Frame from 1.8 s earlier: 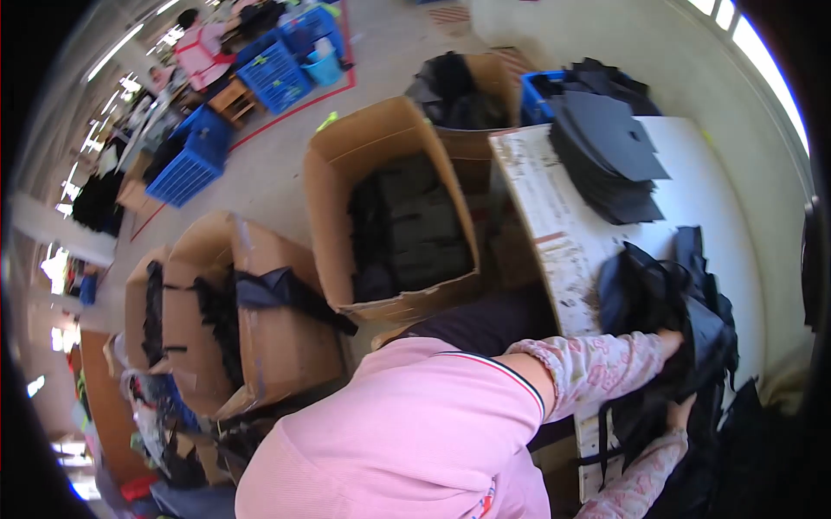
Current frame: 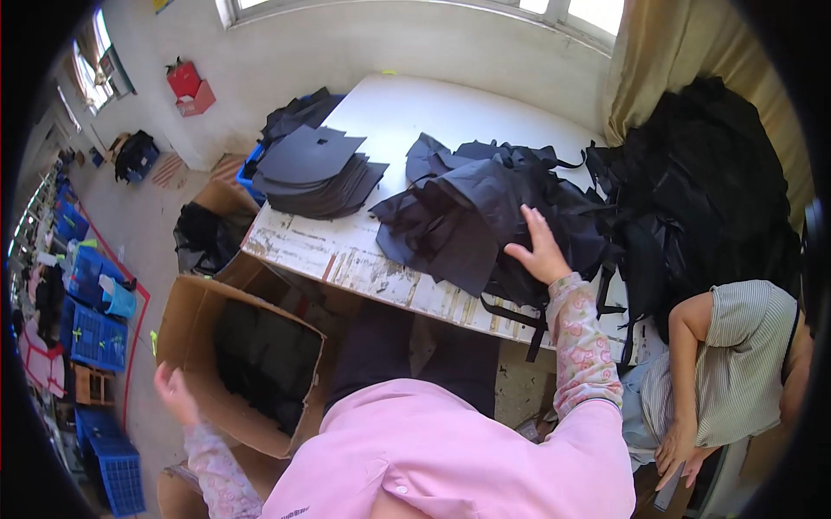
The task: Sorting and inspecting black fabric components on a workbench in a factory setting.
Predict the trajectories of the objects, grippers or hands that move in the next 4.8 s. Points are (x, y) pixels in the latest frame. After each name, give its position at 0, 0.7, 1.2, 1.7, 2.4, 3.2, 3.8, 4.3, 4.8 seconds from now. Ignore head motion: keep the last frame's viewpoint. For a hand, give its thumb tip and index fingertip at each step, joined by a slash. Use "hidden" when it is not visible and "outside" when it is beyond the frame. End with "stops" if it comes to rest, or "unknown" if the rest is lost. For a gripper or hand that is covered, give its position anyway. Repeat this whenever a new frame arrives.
bundle of black fabric pieces: (491, 218) (488, 169) stops
long black fabric panel with strap: hidden hidden (427, 195) (386, 157) (414, 241) (480, 266) (448, 278) (436, 298) (420, 293)
left hand: (175, 372)/(164, 364) (456, 201)/(453, 172) (422, 177)/(421, 168) (316, 147)/(345, 149) (370, 219)/(366, 194) (324, 256)/(321, 239) (378, 241)/(382, 225) (370, 247)/(375, 233) (310, 208)/(317, 201)
right hand: (509, 250)/(526, 209) (479, 205)/(481, 171) (409, 313)/(400, 309) (468, 183)/(448, 187) (468, 192)/(451, 154) (608, 233)/(629, 200) (558, 282)/(565, 277) (469, 329)/(477, 287) unknown

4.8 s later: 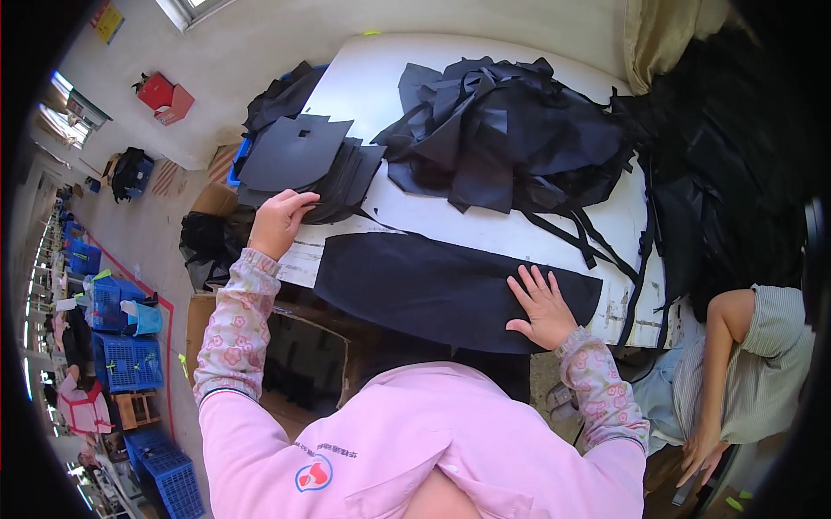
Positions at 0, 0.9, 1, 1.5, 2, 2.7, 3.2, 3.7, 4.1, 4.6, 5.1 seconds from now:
long black fabric panel with strap: (448, 292) (423, 290) (423, 288) (446, 294) (458, 303) (470, 304) (439, 294) (449, 306) stops
dark grey slotted foam pad: (295, 153) (295, 153) (297, 151) (338, 153) (410, 224) (487, 273) (508, 294) (524, 300) (525, 300) (520, 312) (529, 310)
left hand: (310, 212)/(317, 202) (338, 197)/(304, 162) (344, 180)/(317, 157) (286, 188)/(293, 176) (358, 252)/(376, 232) (465, 251)/(462, 243) (309, 210)/(304, 211) (480, 247)/(485, 220) (509, 283)/(528, 269) (505, 292)/(539, 272) (486, 303)/(507, 270)

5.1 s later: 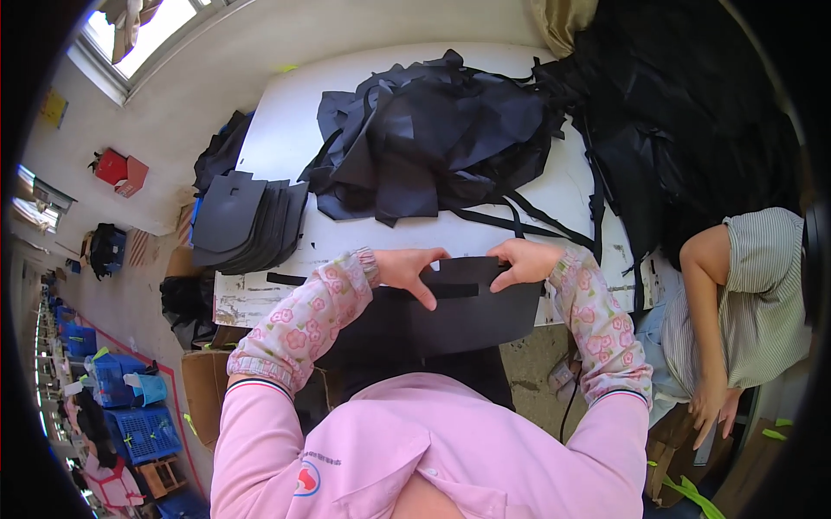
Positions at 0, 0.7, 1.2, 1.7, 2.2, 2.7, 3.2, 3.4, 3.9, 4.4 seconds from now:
long black fabric panel with strap: (383, 324) (383, 296) (377, 303) stops
long black fabric panel with strap: hidden hidden hidden (387, 108) (324, 153) (393, 226) (418, 217) (410, 249) (520, 156) (520, 218)
left hand: (433, 307)/(452, 269) (314, 279)/(312, 246) (436, 353)/(444, 302) (384, 177)/(352, 137) (312, 159)/(334, 138) (375, 317)/(403, 262) (416, 188)/(414, 165) (436, 185)/(424, 167) (383, 198)/(371, 185) (289, 258)/(283, 248)
right hand: (496, 297)/(487, 280) (510, 280)/(523, 268) (448, 140)/(451, 152) (350, 85)/(374, 81) (423, 173)/(402, 126) (470, 189)/(461, 188) (521, 207)/(508, 135) (443, 166)/(404, 140) unknown

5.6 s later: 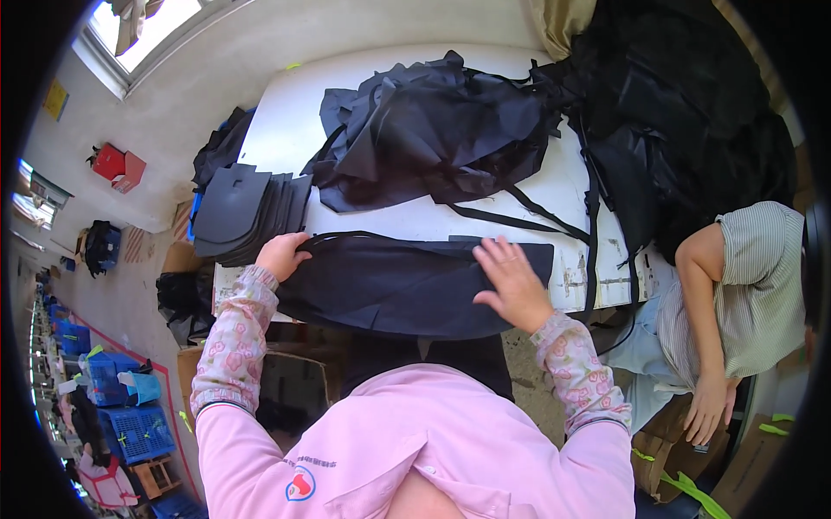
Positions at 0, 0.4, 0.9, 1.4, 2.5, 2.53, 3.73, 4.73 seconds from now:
long black fabric panel with strap: (418, 285) (408, 287) (388, 297) (382, 288) (397, 293) (399, 293) (342, 284) (365, 314)
dark grey slotted foam pad: (231, 202) (231, 202) (231, 202) (232, 199) (318, 226) (323, 226) (430, 276) (469, 285)
left hand: (309, 257)/(307, 243) (246, 240)/(255, 225) (354, 249)/(366, 206) (268, 221)/(244, 206) (293, 279)/(302, 238) (295, 280)/(305, 239) (321, 234)/(315, 237) (452, 269)/(474, 243)
right hand: (481, 299)/(480, 251) (465, 329)/(460, 277) (375, 245)/(368, 209) (384, 230)/(365, 222) (365, 217)/(371, 211) (369, 218)/(375, 214) (458, 241)/(447, 218) (488, 269)/(481, 227)

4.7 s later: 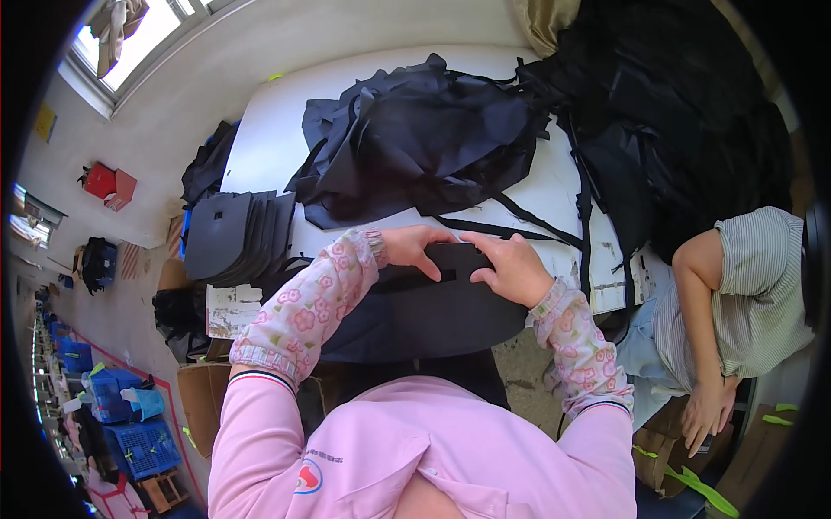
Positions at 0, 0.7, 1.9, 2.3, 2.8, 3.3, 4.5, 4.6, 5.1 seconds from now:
long black fabric panel with strap: hidden hidden (387, 249) (380, 235) (370, 225) (414, 213) (405, 304) (405, 304) (389, 305)
dark grey slotted foam pad: (457, 298) (463, 308) (460, 323) stops
left hand: (440, 282)/(462, 254) (450, 317)/(473, 280) (359, 197)/(353, 172) (365, 228)/(334, 179) (362, 198)/(347, 171) (382, 229)/(374, 198) (304, 284)/(297, 263) (309, 284)/(299, 259) (259, 285)/(262, 269)
right hand: (476, 281)/(467, 238) (488, 263)/(486, 234) (392, 333)/(386, 324) (392, 184)/(364, 131) (412, 185)/(404, 120) (449, 57)/(415, 21) (532, 278)/(541, 265) (488, 301)/(491, 264) (452, 342)/(442, 287)

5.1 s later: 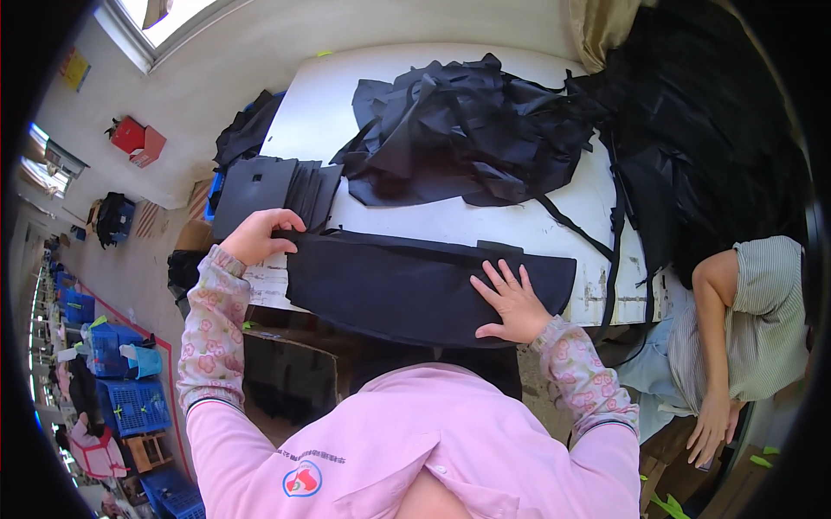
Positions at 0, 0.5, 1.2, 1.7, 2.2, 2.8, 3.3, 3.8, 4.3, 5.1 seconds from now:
long black fabric panel with strap: (426, 288) (420, 296) (396, 291) (406, 288) (413, 294) (423, 295) (430, 304) (465, 306) (354, 284) (391, 301)
dark grey slotted foam pad: (252, 193) (252, 193) (249, 197) (241, 196) (328, 205) (353, 224) (386, 257) (399, 257) (446, 274) (494, 298)
left hand: (296, 252)/(302, 236) (328, 249)/(325, 250) (288, 215)/(268, 199) (260, 207)/(257, 195) (282, 249)/(289, 224) (307, 266)/(322, 244) (380, 252)/(375, 221) (390, 240)/(384, 231) (319, 222)/(314, 222) (481, 267)/(491, 244)
right hand: (480, 333)/(477, 279) (364, 267)/(340, 214) (355, 243)/(352, 238) (358, 228)/(362, 228) (387, 195)/(392, 198) (404, 207)/(408, 201) (393, 232)/(388, 225) (435, 254)/(414, 226) (474, 239)/(469, 219) (513, 278)/(510, 238)

